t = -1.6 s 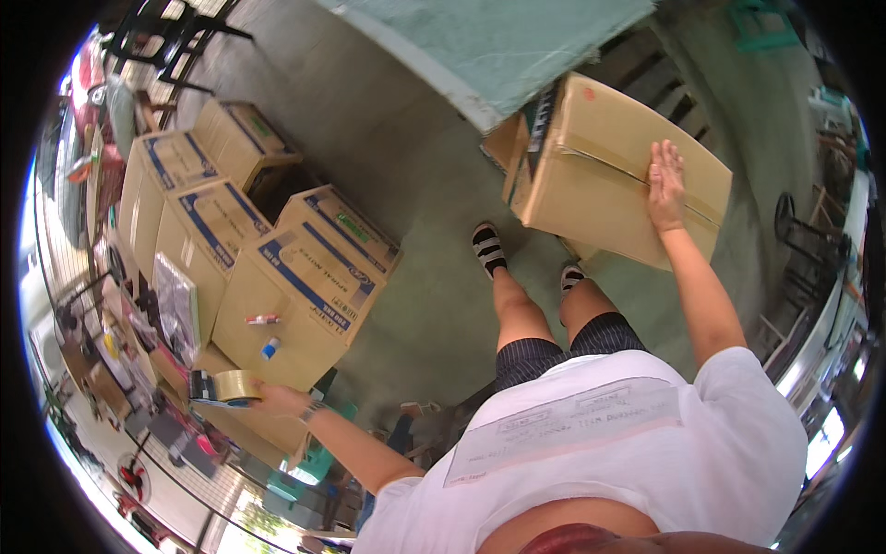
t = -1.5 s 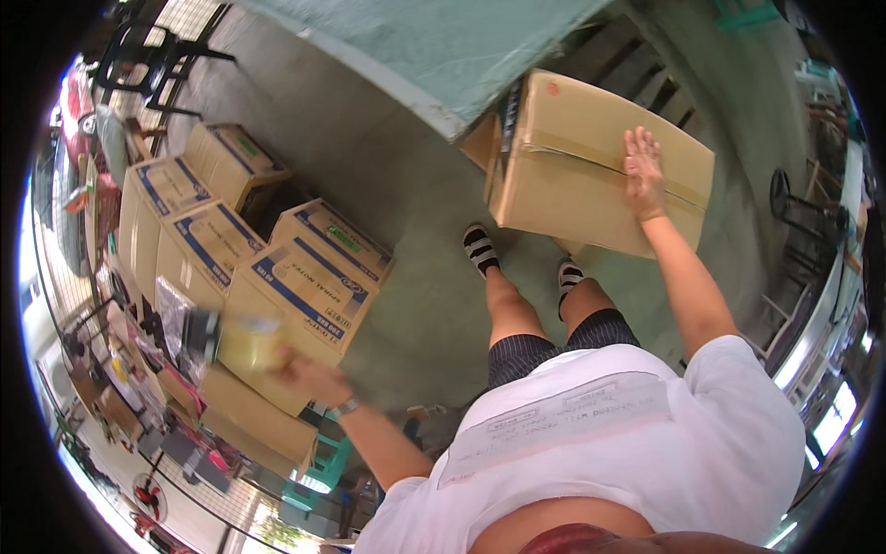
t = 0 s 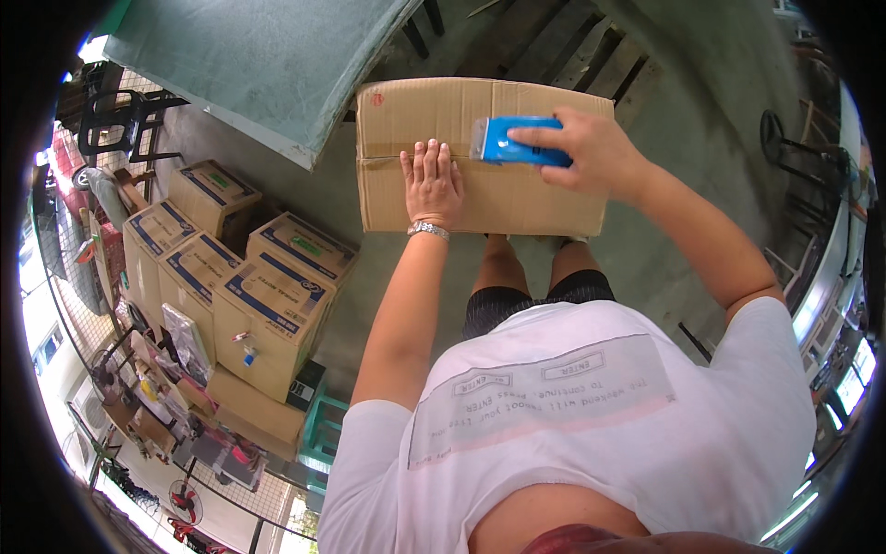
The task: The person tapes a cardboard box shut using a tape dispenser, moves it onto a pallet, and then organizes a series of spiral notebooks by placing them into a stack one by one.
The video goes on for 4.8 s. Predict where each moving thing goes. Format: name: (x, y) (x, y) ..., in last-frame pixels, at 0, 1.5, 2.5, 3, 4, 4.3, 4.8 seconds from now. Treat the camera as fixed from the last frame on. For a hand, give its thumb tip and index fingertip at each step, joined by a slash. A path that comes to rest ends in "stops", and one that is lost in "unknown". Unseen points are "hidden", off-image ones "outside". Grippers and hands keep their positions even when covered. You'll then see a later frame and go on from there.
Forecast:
blue tape dispenser: (523, 141) (555, 175) (467, 168) (640, 198) (294, 88) (288, 83) (288, 83)
cardboard box with green print: (482, 157) (485, 159) (487, 151) (491, 150) (438, 169) stops
red utility knife: (242, 335) (242, 335) (242, 335) (242, 335) (238, 343) (245, 319) (380, 76)
left hand: (454, 165)/(444, 144) (450, 181)/(504, 173) (350, 159)/(354, 168) (378, 105)/(370, 130) (238, 321)/(244, 320) (257, 318)/(259, 320) (323, 256)/(321, 251)
right hand: (546, 165)/(512, 129) (594, 203)/(556, 186) (496, 188)/(465, 165) (635, 199)/(619, 172) (329, 83)/(304, 94) (330, 218)/(316, 208) (353, 68)/(372, 73)

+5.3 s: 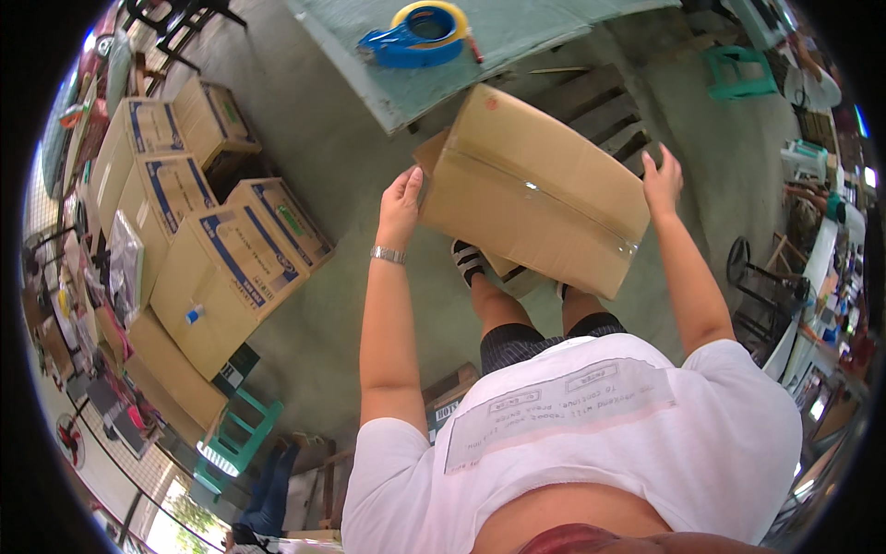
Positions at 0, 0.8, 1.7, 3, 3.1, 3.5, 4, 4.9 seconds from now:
cardboard box with green print: (534, 190) (575, 217) (566, 220) (639, 173) (632, 173) (578, 156) (558, 150) (557, 138)
left hand: (415, 169)/(419, 167) (495, 287)/(489, 310) (481, 303)/(485, 311) (614, 300)/(607, 281) (609, 290)/(605, 272) (588, 249)/(588, 234) (559, 243)/(560, 234) (559, 237)/(560, 239)
right hand: (643, 153)/(663, 143) (596, 136)/(601, 126) (590, 108)/(568, 131) (602, 88)/(610, 97) (592, 90)/(597, 94) (516, 105)/(514, 108) (505, 86)/(515, 90) (543, 77)/(541, 69)

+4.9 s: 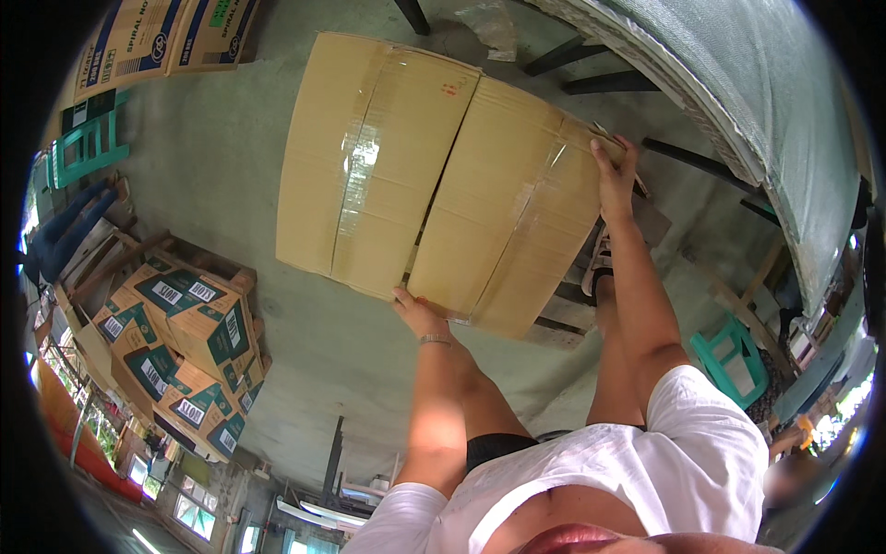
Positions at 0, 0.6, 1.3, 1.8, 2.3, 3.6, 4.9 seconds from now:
left hand: (392, 287)/(399, 285) (376, 283)/(394, 267) (372, 395)/(372, 389) (355, 415)/(360, 407) (344, 408)/(354, 404) (208, 381)/(221, 376) (130, 267)/(139, 268)
right hand: (598, 141)/(612, 134) (588, 209)/(558, 200) (658, 283)/(664, 265) (585, 365)/(595, 342) (482, 345)/(501, 321) outside unknown

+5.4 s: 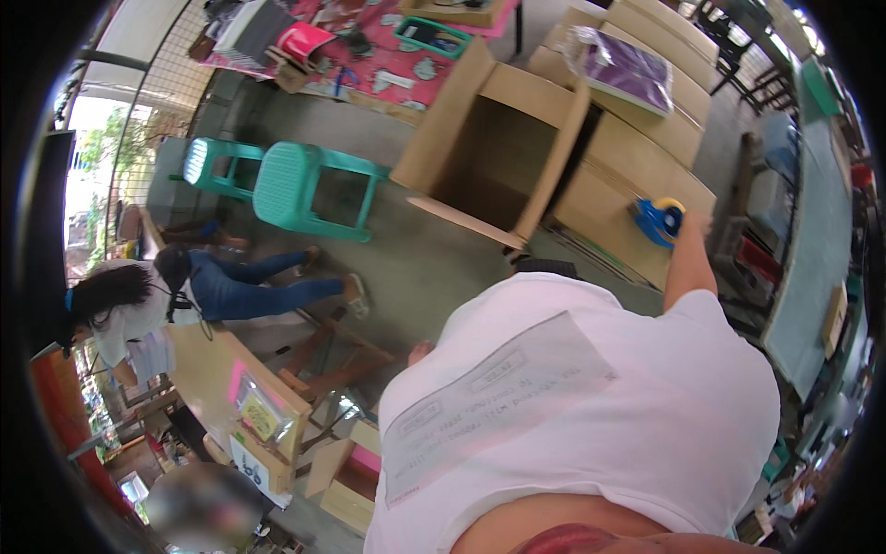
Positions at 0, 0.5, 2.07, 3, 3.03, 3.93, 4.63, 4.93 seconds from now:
dark green rubber pad: (357, 43) (357, 43) (360, 49) (374, 42) (380, 44) (381, 40) (281, 45) (276, 48)
pink spiral notebook: (303, 42) (303, 42) (303, 42) (303, 42) (303, 42) (289, 49) (296, 61) (296, 62)
left hand: (432, 340)/(434, 343) (357, 312)/(360, 316) (316, 157)/(320, 158) (278, 45)/(289, 42) (283, 40)/(294, 36) (283, 51)/(281, 43) (285, 55)/(288, 38) (282, 56)/(290, 38)
right hand: (691, 208)/(698, 208) (476, 116)/(464, 90) (353, 81)/(357, 69) (365, 52)/(374, 48) (371, 54)/(380, 50) (369, 46)/(387, 42) (284, 48)/(286, 41) (276, 48)/(280, 44)

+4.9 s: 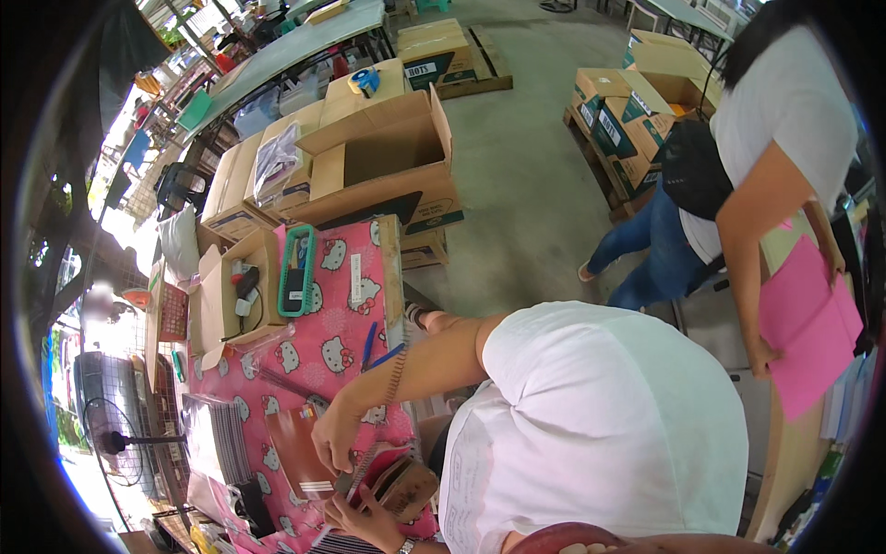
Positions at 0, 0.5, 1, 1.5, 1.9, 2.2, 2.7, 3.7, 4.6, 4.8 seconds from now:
dark green rubber pad: (346, 481) (330, 468) (341, 464) (345, 489) (346, 493) (342, 498) (339, 517) (325, 499) (320, 518) (319, 518)
pink spiral notebook: (374, 468) (371, 467) (371, 474) (379, 483) (383, 479) (382, 482) (384, 481) (401, 457) (406, 460) (407, 467)
left hand: (366, 484)/(332, 486) (359, 480)/(330, 483) (359, 478)/(335, 475) (369, 497)/(350, 500) (378, 492)/(356, 501) (378, 492)/(354, 501) (372, 505)/(347, 515) (381, 491)/(357, 501) (373, 510)/(350, 514) (367, 515)/(338, 519)
right hand: (343, 474)/(339, 482) (324, 468)/(314, 473) (326, 454)/(330, 459) (360, 492)/(351, 495) (363, 492)/(354, 494) (366, 493)/(355, 496) (354, 515)/(350, 519) (361, 490)/(347, 496) (339, 510)/(336, 518) (344, 514)/(334, 518)

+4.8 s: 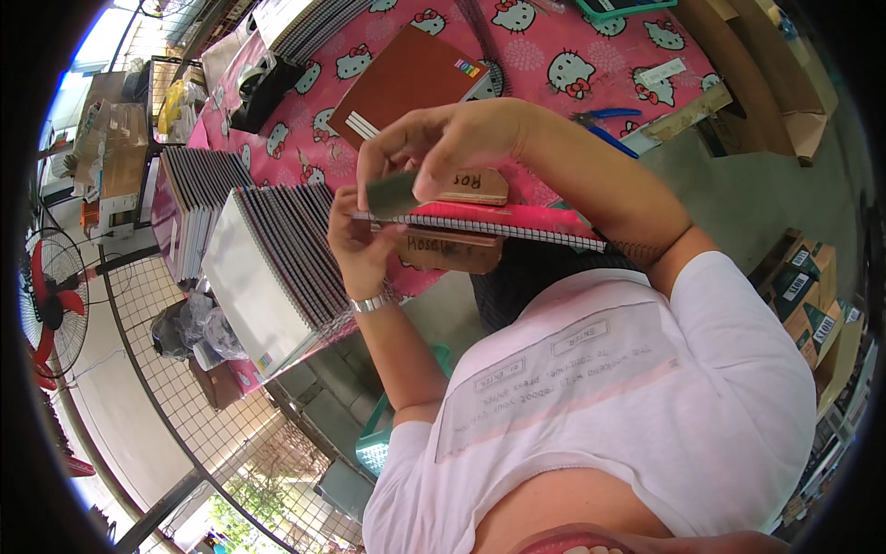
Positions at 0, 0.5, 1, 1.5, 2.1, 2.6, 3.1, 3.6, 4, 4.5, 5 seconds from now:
dark green rubber pad: (395, 193) (517, 62) (595, 60) stops
pink spiral notebook: (485, 222) (487, 186) (509, 173) (506, 152) (444, 143) (245, 285) stops
blue-handled pliers: (602, 125) (602, 125) (623, 125) (455, 278) (501, 260) (581, 134) (589, 133) (639, 117) stops
brown notebook: (407, 86) (407, 86) (407, 86) (407, 86) (407, 86) (407, 86) (407, 86) (407, 87) (398, 79) (405, 103) (440, 231)
left hand: (404, 224)/(367, 194) (396, 207)/(375, 200) (401, 226)/(391, 210) (398, 218)/(389, 204) (330, 256)/(320, 257) (243, 365)/(243, 365) (246, 366)/(238, 370) (429, 132)/(415, 119) (418, 126)/(409, 117) (352, 55)/(330, 40) (516, 198)/(516, 182)
right hand: (415, 213)/(380, 197) (512, 91)/(507, 58) (622, 134)/(629, 100) (472, 283)/(443, 221) (495, 259)/(465, 218) (588, 144)/(581, 111) (579, 140)/(576, 106) (480, 64)/(479, 55) (458, 37)/(458, 55) (469, 94)/(469, 81) (486, 45)/(486, 47)

